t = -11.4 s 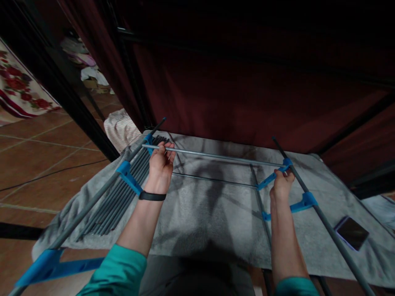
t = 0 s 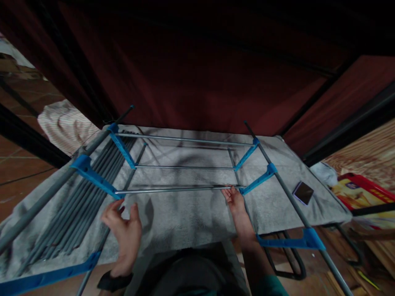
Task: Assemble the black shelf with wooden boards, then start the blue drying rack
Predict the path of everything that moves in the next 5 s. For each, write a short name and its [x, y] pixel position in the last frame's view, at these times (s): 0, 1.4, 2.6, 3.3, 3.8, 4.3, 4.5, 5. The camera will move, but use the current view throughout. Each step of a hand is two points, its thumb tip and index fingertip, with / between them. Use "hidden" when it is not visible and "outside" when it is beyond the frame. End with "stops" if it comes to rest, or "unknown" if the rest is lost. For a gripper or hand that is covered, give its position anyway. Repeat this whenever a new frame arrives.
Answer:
gray metal rod: [179, 189] [175, 179] [146, 148] [184, 130] [184, 178] [181, 192] [178, 194] [178, 190]
left hand: [139, 204]/[128, 198] [166, 177]/[165, 177] [186, 174]/[185, 170] [185, 177]/[184, 171] [167, 190]/[170, 186] [169, 198]/[175, 194] [169, 200]/[175, 195] [168, 197]/[174, 192]
right hand: [231, 187]/[232, 188] [229, 189]/[232, 190] [212, 195]/[212, 197] [203, 199]/[201, 200] [207, 196]/[206, 198] [218, 189]/[217, 188] [221, 187]/[222, 187] [224, 183]/[225, 184]

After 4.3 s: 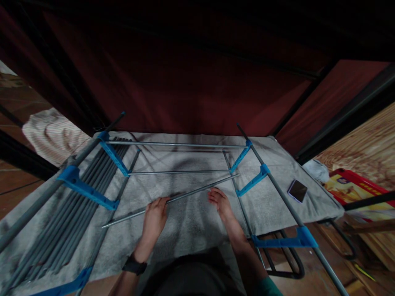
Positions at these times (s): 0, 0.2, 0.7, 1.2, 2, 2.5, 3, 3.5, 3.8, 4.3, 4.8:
gray metal rod: [176, 198] [174, 200] [173, 196] [175, 195] [182, 188] [180, 190] [177, 189] [175, 190] stops
left hand: [164, 205]/[170, 200] [164, 207]/[171, 201] [164, 203]/[170, 198] [162, 206]/[164, 200] [146, 192]/[145, 190] [142, 194]/[142, 195] [143, 193]/[144, 192] [143, 195]/[145, 193] [144, 195]/[145, 192] [143, 192]/[145, 191] [145, 191]/[145, 192]
right hand: [213, 193]/[213, 191] [216, 190]/[217, 190] [220, 186]/[221, 187] [221, 188]/[222, 187] [222, 186]/[223, 185] [222, 188]/[224, 190] [222, 187]/[224, 189] [223, 186]/[223, 185] stops

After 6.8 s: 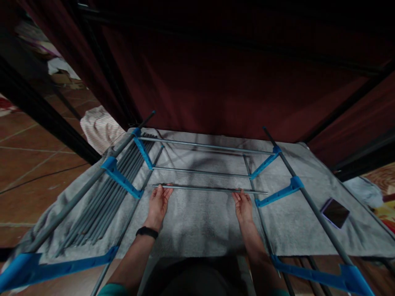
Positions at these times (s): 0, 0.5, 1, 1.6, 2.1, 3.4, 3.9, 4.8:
gray metal rod: [210, 189] [211, 189] [207, 189] [198, 187] [194, 186] [189, 186] stops
right hand: [241, 193]/[243, 196] [241, 192]/[243, 197] [240, 193]/[241, 193] [238, 192]/[239, 194] [242, 192]/[244, 193] [243, 192]/[245, 194] [243, 192]/[245, 194] [244, 192]/[251, 189]

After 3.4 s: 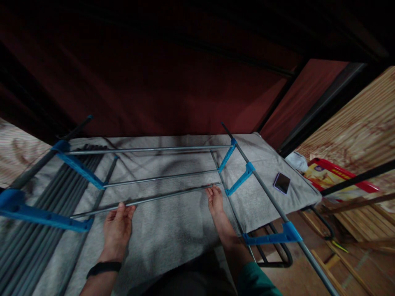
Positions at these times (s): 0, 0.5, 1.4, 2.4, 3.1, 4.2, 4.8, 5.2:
gray metal rod: [154, 197] [155, 198] [155, 198] [155, 197] [157, 197] [167, 195] [176, 194] [178, 195]
left hand: [124, 204]/[122, 209] [127, 204]/[125, 205] [129, 203]/[125, 208] [129, 203]/[128, 207] [130, 203]/[126, 207] [120, 204]/[124, 206] [116, 207]/[121, 206] [117, 209]/[122, 206]

